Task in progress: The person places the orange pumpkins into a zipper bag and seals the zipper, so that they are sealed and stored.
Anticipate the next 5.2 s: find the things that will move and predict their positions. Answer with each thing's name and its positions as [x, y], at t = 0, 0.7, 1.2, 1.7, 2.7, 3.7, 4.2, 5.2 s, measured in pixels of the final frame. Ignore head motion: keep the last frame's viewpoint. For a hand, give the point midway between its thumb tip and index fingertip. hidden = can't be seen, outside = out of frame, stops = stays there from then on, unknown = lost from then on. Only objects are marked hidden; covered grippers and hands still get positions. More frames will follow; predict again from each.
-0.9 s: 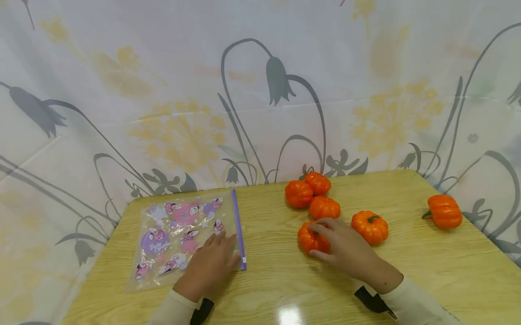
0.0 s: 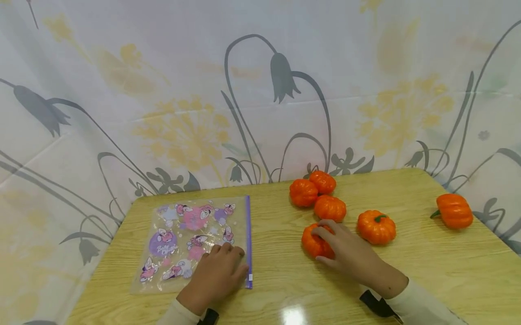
clear cartoon-print bag with purple zipper: [195, 242] [199, 246] [200, 248] [201, 247] [201, 249] [204, 248] [204, 248] [208, 251]
left hand: [248, 260] [251, 265] [257, 268] [258, 264] [258, 256] [258, 256] [258, 255] [264, 257]

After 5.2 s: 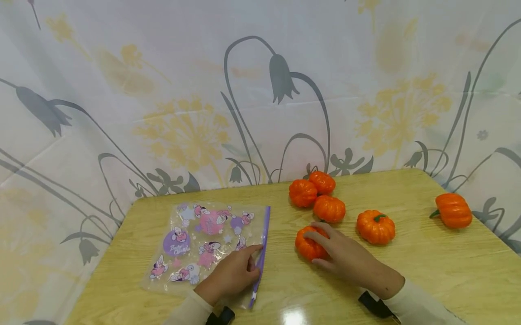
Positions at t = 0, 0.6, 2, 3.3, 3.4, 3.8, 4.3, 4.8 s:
clear cartoon-print bag with purple zipper: [208, 250] [211, 250] [217, 250] [227, 255] stops
small orange pumpkin: [312, 243] [294, 234] [286, 234] [285, 234] [284, 233] [282, 233] [278, 233] [277, 233]
left hand: [263, 256] [266, 257] [267, 246] [277, 249] [278, 249] [278, 248] [280, 249] [281, 250]
right hand: [309, 247] [291, 235] [283, 232] [287, 232] stops

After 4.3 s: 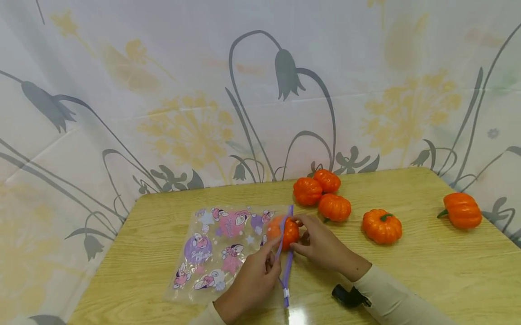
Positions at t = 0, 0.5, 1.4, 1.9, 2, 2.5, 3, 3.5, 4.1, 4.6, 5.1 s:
small orange pumpkin: [282, 232] [281, 232] [276, 231] [274, 230] stops
right hand: [292, 231] [293, 231] [291, 231] [291, 230] [291, 230] [291, 231] [294, 228] [304, 219] [313, 212] [318, 210] [321, 210]

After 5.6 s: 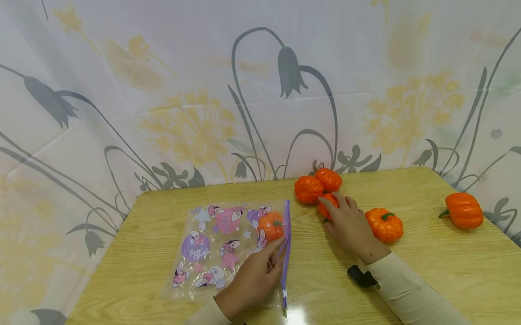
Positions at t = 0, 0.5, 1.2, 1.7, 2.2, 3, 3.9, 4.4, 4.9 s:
small orange pumpkin: [333, 208] [331, 209] [323, 211] [317, 213] [311, 218] [300, 227] [294, 230] [291, 232] [286, 232]
right hand: [325, 210] [323, 213] [316, 210] [311, 211] [308, 211] [304, 214] [300, 217] [297, 225] [294, 230]

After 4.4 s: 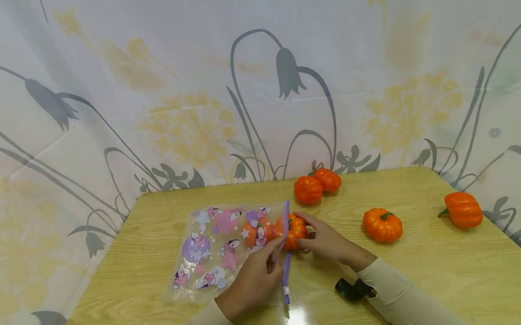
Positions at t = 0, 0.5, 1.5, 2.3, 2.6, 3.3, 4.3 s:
small orange pumpkin: [291, 232] [285, 233] [280, 233] [274, 233] [272, 232] stops
right hand: [296, 225] [294, 230] [295, 229] [297, 230] [294, 234] [294, 235] [306, 189]

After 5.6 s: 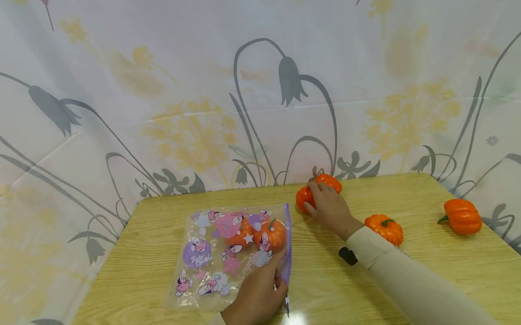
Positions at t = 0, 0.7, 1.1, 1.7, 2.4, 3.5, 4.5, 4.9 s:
small orange pumpkin: [309, 200] [311, 208] [310, 213] [310, 218] [309, 222] [307, 224] [304, 228] hidden
right hand: [308, 194] [310, 204] [309, 210] [310, 216] [310, 223] [309, 221] [302, 226] unknown

